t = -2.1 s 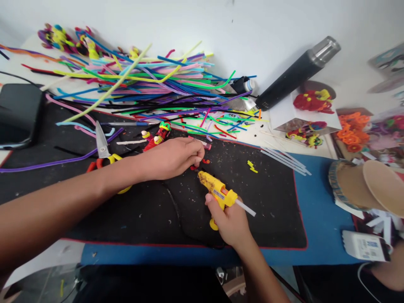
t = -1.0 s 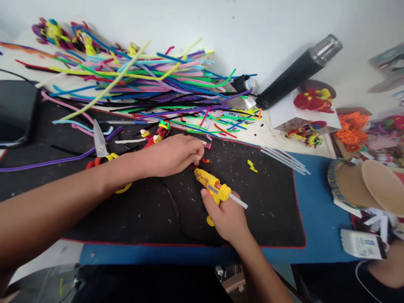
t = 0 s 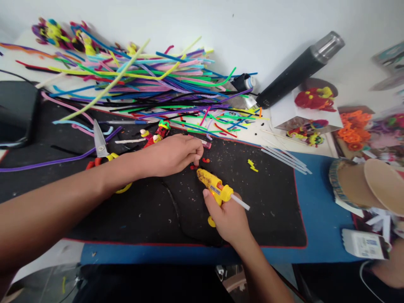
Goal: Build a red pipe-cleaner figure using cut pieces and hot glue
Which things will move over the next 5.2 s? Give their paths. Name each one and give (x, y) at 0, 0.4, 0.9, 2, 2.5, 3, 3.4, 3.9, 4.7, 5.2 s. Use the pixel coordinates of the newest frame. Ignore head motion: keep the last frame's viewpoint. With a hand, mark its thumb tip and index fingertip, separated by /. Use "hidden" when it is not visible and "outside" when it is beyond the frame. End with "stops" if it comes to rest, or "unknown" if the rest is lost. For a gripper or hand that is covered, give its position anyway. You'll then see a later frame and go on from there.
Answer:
yellow hot glue gun: (214, 185) (213, 184) (214, 186) (235, 180) stops
left hand: (196, 156)/(197, 161) (195, 156)/(197, 160) (194, 156)/(198, 160) (196, 155)/(193, 160) (194, 163)/(191, 167) stops
right hand: (206, 191)/(206, 204) (205, 189)/(206, 204) (206, 192)/(209, 208) (228, 184)/(216, 191) (228, 181)/(216, 188) stops

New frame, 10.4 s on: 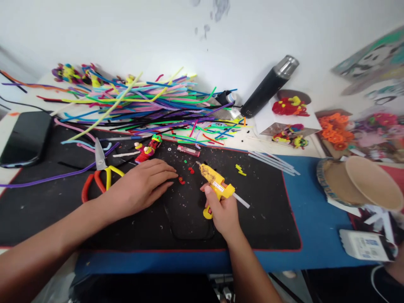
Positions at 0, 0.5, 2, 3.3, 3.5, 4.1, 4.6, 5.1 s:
yellow hot glue gun: (216, 181) (228, 173) (236, 181) (228, 184) (229, 185) (222, 183) (216, 185) (218, 186)
small red pipe-cleaner piece: (191, 171) (191, 171) (191, 171) hidden hidden (196, 185) (197, 191) (200, 192)
left hand: (172, 183)/(179, 179) (194, 212)/(193, 207) (181, 187)/(186, 186) (187, 170)/(184, 170) (187, 169)/(184, 171) (196, 185)/(191, 188) (199, 191)/(195, 195) (194, 189)/(194, 191)
right hand: (206, 186)/(201, 193) (224, 173)/(210, 180) (223, 183)/(212, 181) (216, 187)/(204, 185) (215, 187)/(205, 185) (206, 189)/(201, 187) (200, 194)/(199, 192) (201, 194)/(202, 193)

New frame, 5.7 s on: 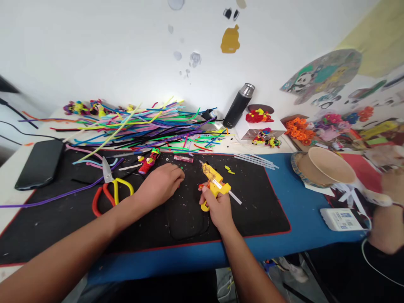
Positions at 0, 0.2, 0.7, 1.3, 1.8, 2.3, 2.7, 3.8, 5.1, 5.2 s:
yellow hot glue gun: (215, 181) (214, 181) (214, 181) (213, 182) (211, 182) (211, 182) (210, 182) (216, 180) (193, 174) (193, 174)
small red pipe-cleaner piece: (201, 188) (200, 188) (199, 188) (198, 188) (199, 188) (196, 188) (197, 189) (187, 164) (170, 152) (171, 152)
left hand: (181, 178)/(183, 182) (179, 174)/(185, 177) (189, 180)/(184, 187) (195, 185)/(194, 187) (197, 188)/(195, 192) (194, 188)/(192, 192) (198, 187)/(195, 190) (188, 163)/(184, 169) (171, 152)/(163, 160) (171, 152)/(163, 160)
right hand: (201, 186)/(201, 189) (201, 186)/(200, 189) (200, 187)/(199, 189) (199, 188)/(199, 190) (198, 190)/(198, 191) (198, 189)/(196, 191) (197, 191)/(198, 193) (205, 185)/(198, 189) (182, 176)/(178, 190) (183, 176)/(179, 191)

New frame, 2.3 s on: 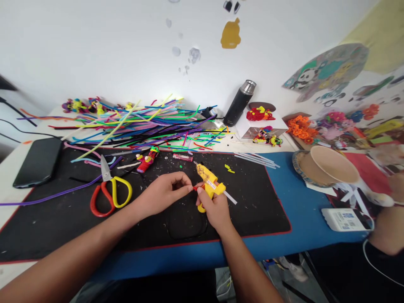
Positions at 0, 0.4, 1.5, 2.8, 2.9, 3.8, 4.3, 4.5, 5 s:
yellow hot glue gun: (210, 181) (209, 181) (215, 179) (191, 173) stops
small red pipe-cleaner piece: (195, 188) (196, 189) (186, 162) (169, 150) stops
left hand: (193, 188)/(191, 191) (197, 186)/(193, 189) (186, 162)/(182, 168) (169, 151)/(161, 158) stops
right hand: (197, 189)/(195, 190) (196, 190)/(197, 193) (204, 184)/(197, 188) (180, 175)/(177, 189) (181, 175)/(178, 190) (179, 175)/(179, 193) (177, 176)/(179, 196) stops

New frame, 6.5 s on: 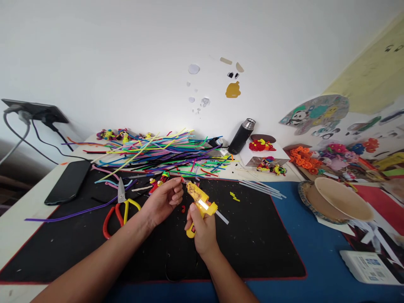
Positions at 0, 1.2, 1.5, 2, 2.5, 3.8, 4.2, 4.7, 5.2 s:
yellow hot glue gun: (201, 200) (201, 201) (213, 204) (221, 207) (185, 211) stops
small red pipe-cleaner piece: (182, 179) (174, 173) (183, 183) (190, 197) (190, 205) (179, 212) (181, 208) (182, 204) (180, 203)
left hand: (183, 179)/(176, 187) (175, 172)/(167, 182) (183, 181)/(178, 186) (192, 197)/(186, 200) (191, 205)/(187, 208) (178, 205)/(175, 209) (155, 172)/(153, 173) (166, 177)/(161, 176) (167, 182)/(165, 178)
right hand: (191, 202)/(188, 220) (191, 202)/(187, 218) (203, 205)/(199, 216) (213, 212)/(220, 214) (204, 204)/(203, 207) (182, 212)/(183, 217) (183, 208)/(186, 212) (185, 203)/(187, 208) (184, 202)/(185, 207)

